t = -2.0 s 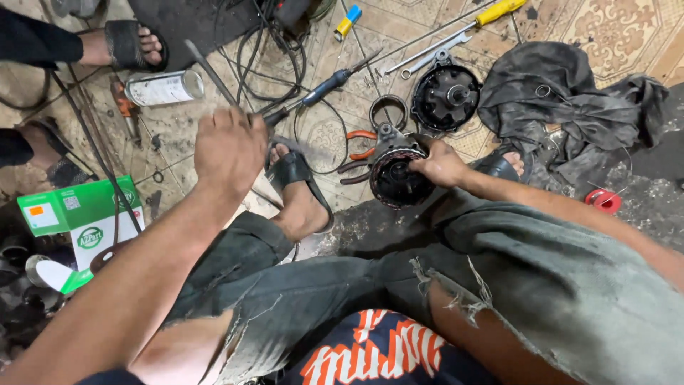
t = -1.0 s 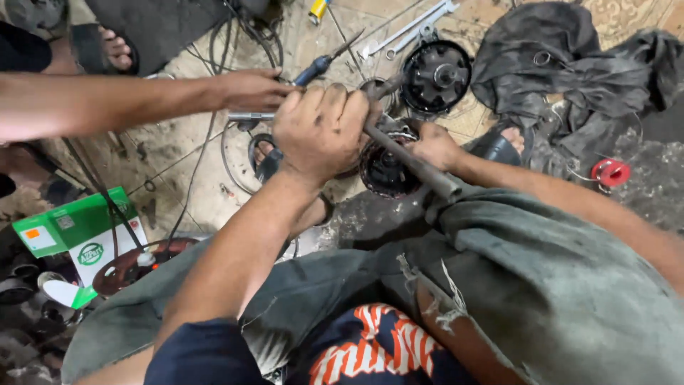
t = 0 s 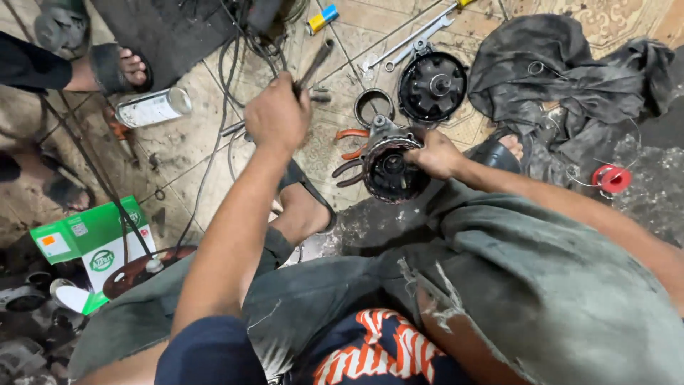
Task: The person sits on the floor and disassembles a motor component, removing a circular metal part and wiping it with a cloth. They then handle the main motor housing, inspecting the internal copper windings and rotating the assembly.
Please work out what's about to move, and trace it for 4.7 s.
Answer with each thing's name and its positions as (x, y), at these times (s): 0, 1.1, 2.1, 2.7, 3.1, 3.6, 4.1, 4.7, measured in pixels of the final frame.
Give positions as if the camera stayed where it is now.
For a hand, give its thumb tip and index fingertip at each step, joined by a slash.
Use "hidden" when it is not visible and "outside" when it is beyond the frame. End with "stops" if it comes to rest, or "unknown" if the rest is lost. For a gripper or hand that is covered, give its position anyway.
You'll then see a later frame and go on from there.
silver motor housing with copper windings: (393, 166) (456, 179) (659, 217) (638, 185) (582, 121) (543, 87) (564, 22) (501, 40)
Y-shaped socket wrench: (282, 102) (314, 154) stops
red solder wire spool: (611, 179) (611, 179) (639, 169) hidden hidden hidden hidden hidden
left hand: (309, 99)/(296, 101) (366, 172)/(358, 168) (669, 183)/(664, 170) (214, 64)/(248, 13) (312, 153)/(322, 135) (301, 145)/(297, 129) (363, 101)/(333, 45) (430, 48)/(424, 30)
right hand: (401, 158)/(402, 141) (474, 185)/(468, 138) (670, 262)/outside (555, 183)/(579, 179) (639, 167)/(642, 99) (585, 111)/(619, 38) (561, 53)/outside (581, 23)/outside

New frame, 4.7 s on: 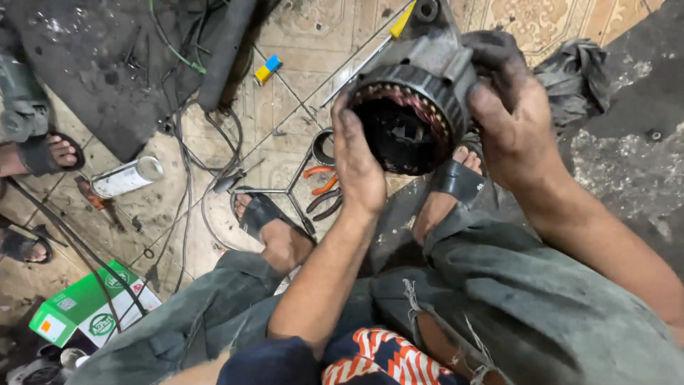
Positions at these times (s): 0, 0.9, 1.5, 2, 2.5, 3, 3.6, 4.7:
silver motor housing with copper windings: (411, 102) (397, 155) (451, 165) (420, 143) (386, 139) (430, 138) (565, 113) (524, 89)
black rotor with round end cover: (380, 111) (380, 111) (380, 111) (380, 111) (380, 111) (380, 111) (386, 113) (388, 61)
left hand: (348, 116)/(348, 89) (344, 99)/(388, 93) (389, 118)/(405, 126) (348, 107)/(372, 106) (330, 130)/(352, 114) (365, 128)/(365, 98) (411, 135)/(364, 89) (410, 49)/(375, 60)
right hand: (465, 96)/(466, 47) (450, 157)/(472, 86) (504, 113)/(476, 134) (449, 81)/(431, 88) (372, 89)/(388, 76) (448, 98)/(427, 83) (556, 93)/(603, 83) (454, 83)/(504, 49)

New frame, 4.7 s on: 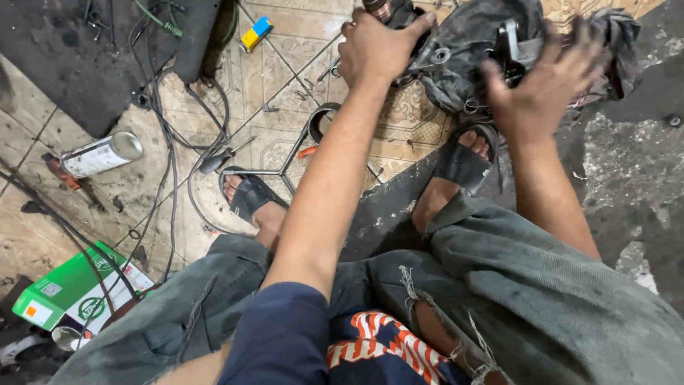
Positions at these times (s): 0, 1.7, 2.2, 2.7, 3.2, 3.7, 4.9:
black rotor with round end cover: (401, 30) (399, 35) (398, 39) (398, 41) (388, 56) (376, 65) (376, 64)
left hand: (429, 18)/(386, 29) (369, 35)/(363, 35) (389, 59)/(365, 51) (385, 56)/(375, 55) (372, 74)/(347, 66) (375, 83)/(351, 77) (368, 84)/(348, 89)
right hand: (475, 60)/(537, 21) (399, 77)/outside (396, 80)/outside (389, 83)/(418, 24) (377, 100)/(400, 24) (374, 110)/(393, 33) (372, 110)/(395, 32)

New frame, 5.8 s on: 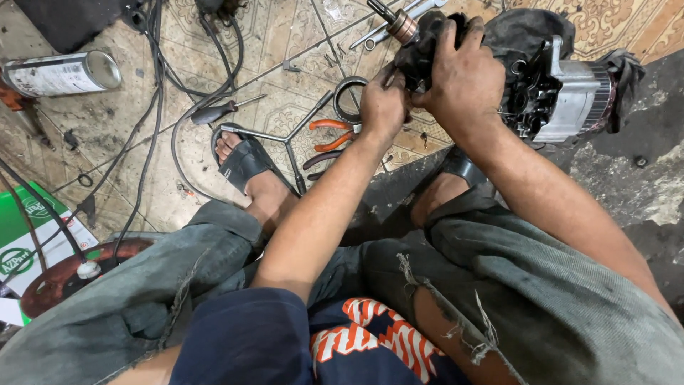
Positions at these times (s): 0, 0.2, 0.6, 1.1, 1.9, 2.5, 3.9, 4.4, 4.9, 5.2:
silver motor housing with copper windings: (561, 98) (561, 98) (561, 98) (561, 98) (561, 98) (561, 98) (561, 98) (561, 98) (561, 98) (563, 82)
black rotor with round end cover: (425, 49) (424, 51) (430, 47) (424, 51) (423, 54) (441, 64) (426, 86) stops
left hand: (404, 74)/(400, 68) (406, 80)/(404, 66) (414, 77)/(424, 75) (401, 75)/(401, 69) (395, 73)/(380, 51) (452, 91)/(426, 62) (429, 122)/(434, 63) (426, 122)/(435, 63) (425, 123)/(434, 47) (383, 66)/(388, 20)
right hand: (404, 97)/(455, 18) (404, 97)/(452, 16) (414, 92)/(461, 13) (405, 101)/(450, 18) (410, 98)/(455, 26) (418, 113)/(472, 51) (416, 131)/(466, 70) (418, 127)/(469, 67) (467, 126)/(526, 80) (518, 99)/(618, 60)

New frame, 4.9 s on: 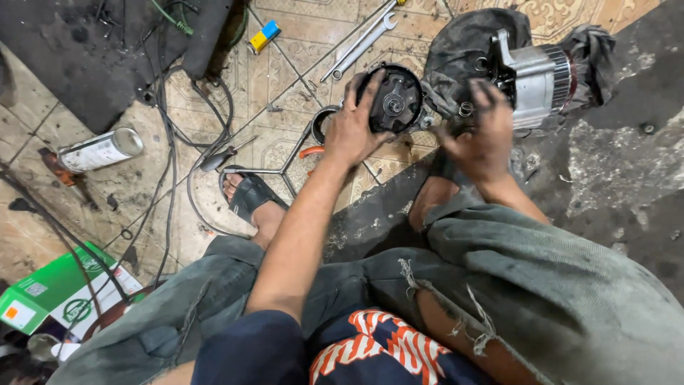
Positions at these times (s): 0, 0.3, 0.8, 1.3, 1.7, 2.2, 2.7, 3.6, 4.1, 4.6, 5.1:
silver motor housing with copper windings: (529, 83) (527, 70) (536, 68) (542, 73) (550, 70) (565, 81) (518, 79) (392, 70) (387, 120) (408, 117) (395, 119)
left hand: (394, 136)/(381, 68) (341, 94)/(336, 56) (331, 72)/(323, 48) (308, 73)/(296, 56) (308, 78)/(297, 64) (317, 69)/(314, 53) (398, 52)/(390, 23) (353, 51)/(338, 1) (368, 75)/(382, 39) (402, 47)/(418, 49) (413, 61)/(421, 60)
right hand: (432, 131)/(470, 80) (474, 97)/(556, 42) (493, 82)/(540, 42) (513, 95)/(553, 60) (539, 94)/(568, 57) (589, 85)/(605, 51) (542, 81)/(544, 45) (445, 50)/outside (410, 143)/(420, 119) (426, 124)/(431, 132) (414, 140)/(440, 159)

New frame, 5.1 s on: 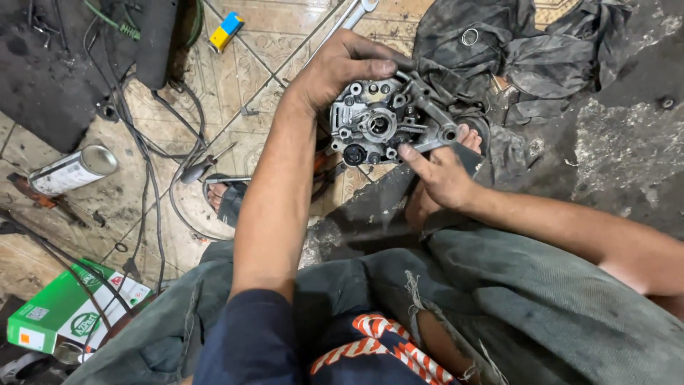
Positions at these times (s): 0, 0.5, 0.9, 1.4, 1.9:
left hand: (394, 73)/(404, 67) (401, 73)/(407, 64) (402, 72)/(405, 70) (395, 84)/(401, 73) (381, 75)/(389, 62)
right hand: (403, 149)/(433, 169) (397, 166)/(402, 152) (389, 168)/(413, 170) (392, 164)/(410, 115) (398, 153)/(414, 104)

